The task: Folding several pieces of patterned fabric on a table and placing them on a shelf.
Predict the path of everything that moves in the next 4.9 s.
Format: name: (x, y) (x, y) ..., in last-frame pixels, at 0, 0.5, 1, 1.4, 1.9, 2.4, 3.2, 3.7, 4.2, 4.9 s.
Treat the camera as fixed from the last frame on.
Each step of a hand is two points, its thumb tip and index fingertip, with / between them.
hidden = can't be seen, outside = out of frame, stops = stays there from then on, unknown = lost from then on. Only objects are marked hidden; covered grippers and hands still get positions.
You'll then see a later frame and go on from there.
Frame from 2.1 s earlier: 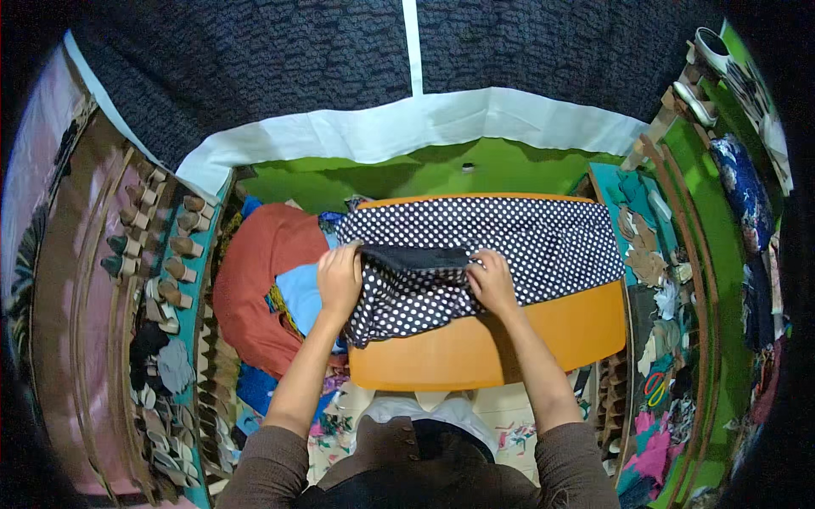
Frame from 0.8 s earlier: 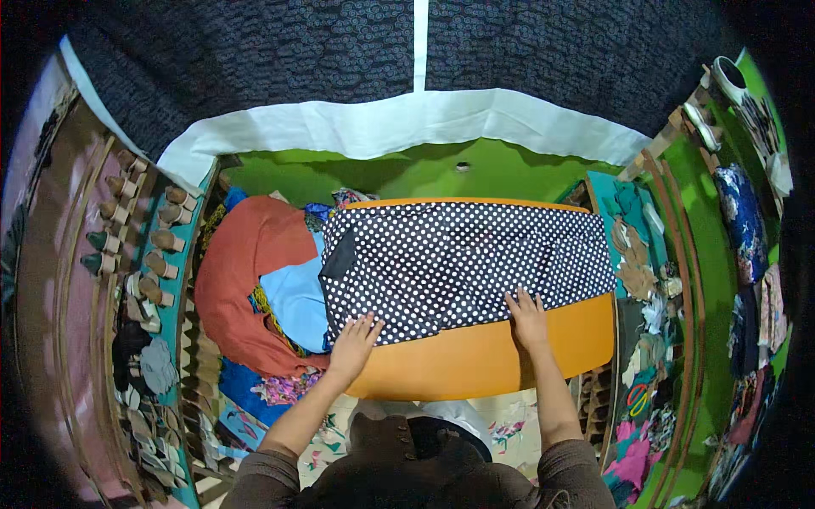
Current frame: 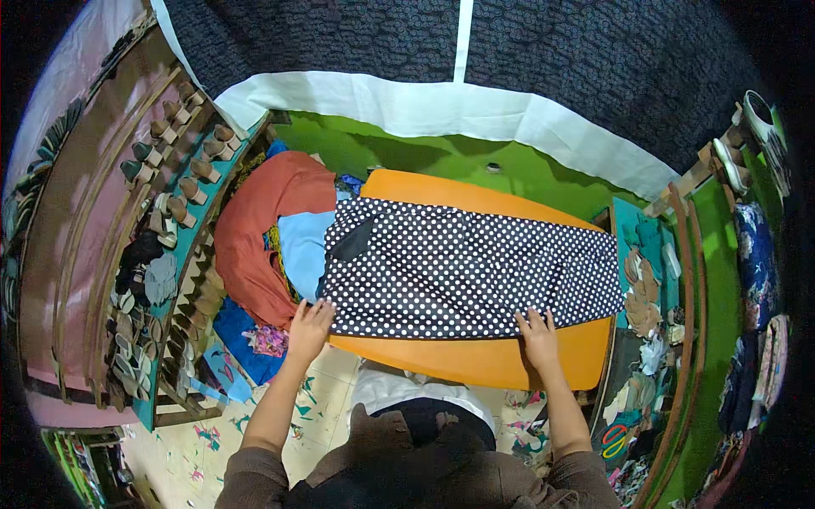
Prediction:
black and white polka dot fabric: (465, 274) (458, 273) (440, 275) (428, 273) (427, 274) (429, 270) (428, 272) (425, 288) (431, 290) (528, 287)
left hand: (327, 325)/(334, 307) (315, 299)/(320, 287) (320, 236)/(328, 224) (333, 342)/(354, 326) (318, 332)/(331, 333) (316, 333)/(343, 309) (332, 293)/(346, 294) (337, 273)/(354, 266) (343, 237)/(355, 234) (524, 216)/(539, 214)
right hand: (530, 331)/(520, 315) (506, 338)/(509, 315) (346, 319)/(365, 298) (377, 335)/(383, 313) (387, 340)/(394, 322) (338, 344)/(349, 316) (357, 319)/(360, 294) (330, 337)/(329, 299) (349, 358)/(349, 320) (572, 339)/(574, 330)

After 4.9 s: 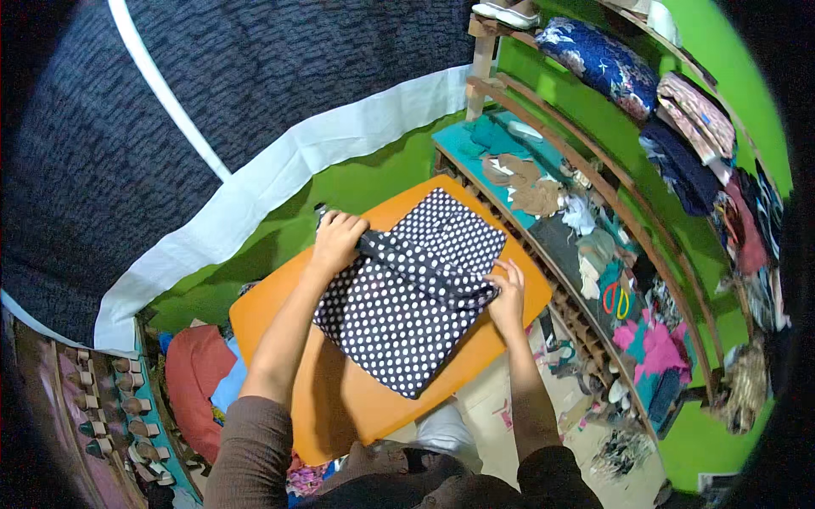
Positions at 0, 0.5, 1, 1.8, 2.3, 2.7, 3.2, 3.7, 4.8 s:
black and white polka dot fabric: (410, 290) (424, 268) (423, 265) (386, 319) (380, 332) stops
left hand: (354, 241)/(363, 228) (398, 197)/(401, 178) (431, 326)/(408, 303) (350, 417)/(338, 388) unknown
right hand: (488, 287)/(482, 280) (500, 236)/(505, 242) (440, 303)/(436, 284) (387, 386)/(376, 365) (421, 360)/(413, 344) (379, 380)/(372, 365) (401, 347)/(395, 330) (383, 313)/(376, 297) (403, 293)/(395, 275)

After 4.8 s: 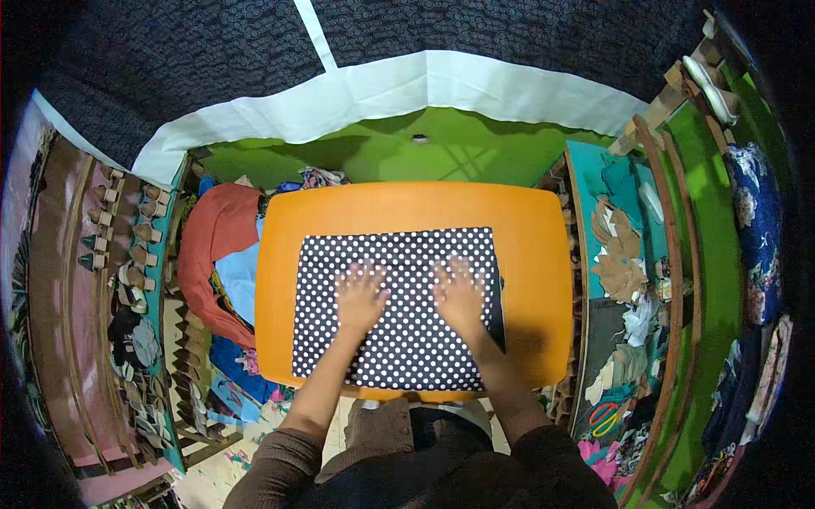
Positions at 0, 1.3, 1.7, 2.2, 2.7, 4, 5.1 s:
black and white polka dot fabric: (400, 309) (400, 309) (401, 305) (396, 307) (395, 308) (390, 299) (365, 358)
left hand: (379, 290)/(373, 267) (390, 364)/(393, 336) (429, 392)/(442, 362) (455, 379)/(464, 350) (455, 378)/(460, 353) (316, 357)/(321, 334) (267, 355)/(261, 352)
right hand: (441, 282)/(445, 260) (469, 343)/(483, 326) (466, 354)/(490, 335) (470, 354)/(488, 330) (459, 335)/(454, 331) (454, 358)/(440, 343) (494, 369)/(485, 365)

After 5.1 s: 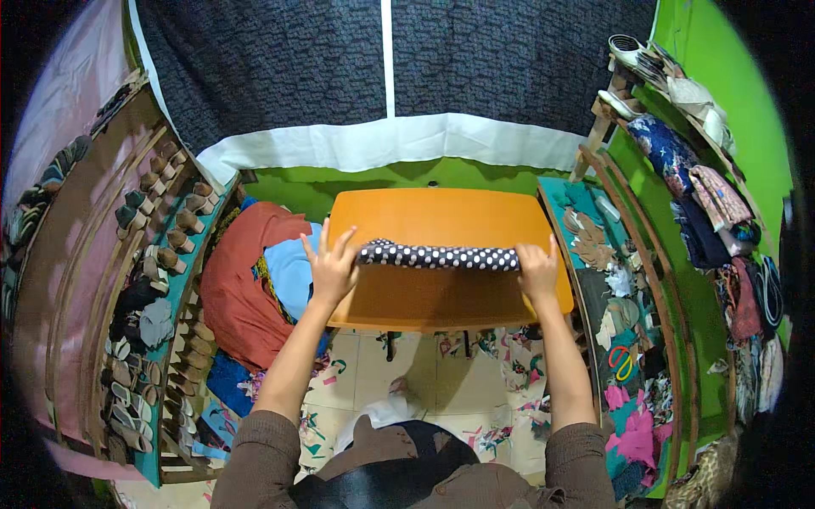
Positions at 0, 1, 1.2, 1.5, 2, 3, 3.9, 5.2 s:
black and white polka dot fabric: (438, 257) (441, 256) (442, 260) (440, 268) (438, 272) (447, 270) (445, 283) (446, 287)
left hand: (355, 261)/(356, 251) (385, 206)/(377, 199) (401, 221)/(396, 208) (402, 257)/(398, 240) (396, 236)/(393, 220) (394, 278)/(405, 260) (390, 266)/(387, 251) (396, 259)/(392, 243)
right hand: (525, 259)/(520, 248) (510, 227)/(508, 215) (492, 224)/(494, 207) (467, 249)/(468, 236) (476, 237)/(473, 218) (502, 279)/(489, 269) (488, 271)/(491, 261) (500, 287)/(516, 278)

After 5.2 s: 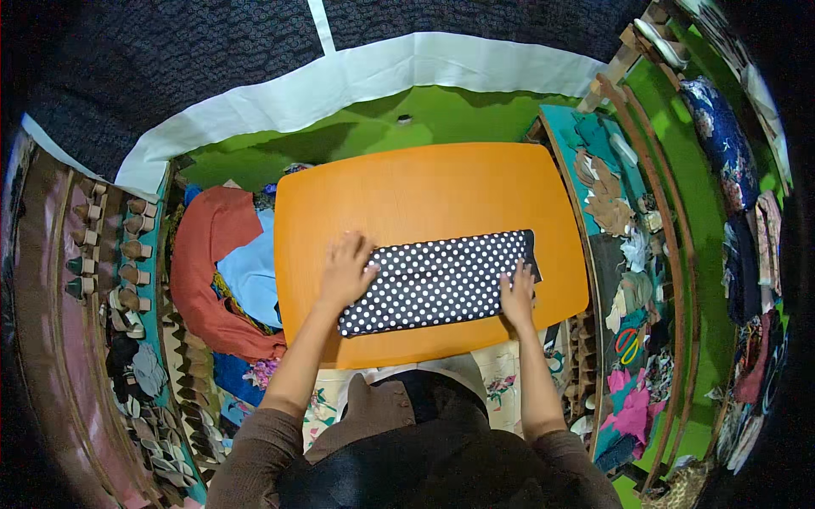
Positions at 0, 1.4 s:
black and white polka dot fabric: (436, 281) (427, 252)
left hand: (368, 264)/(360, 240) (364, 277)/(353, 260)
right hand: (503, 276)/(522, 260) (474, 242)/(463, 219)

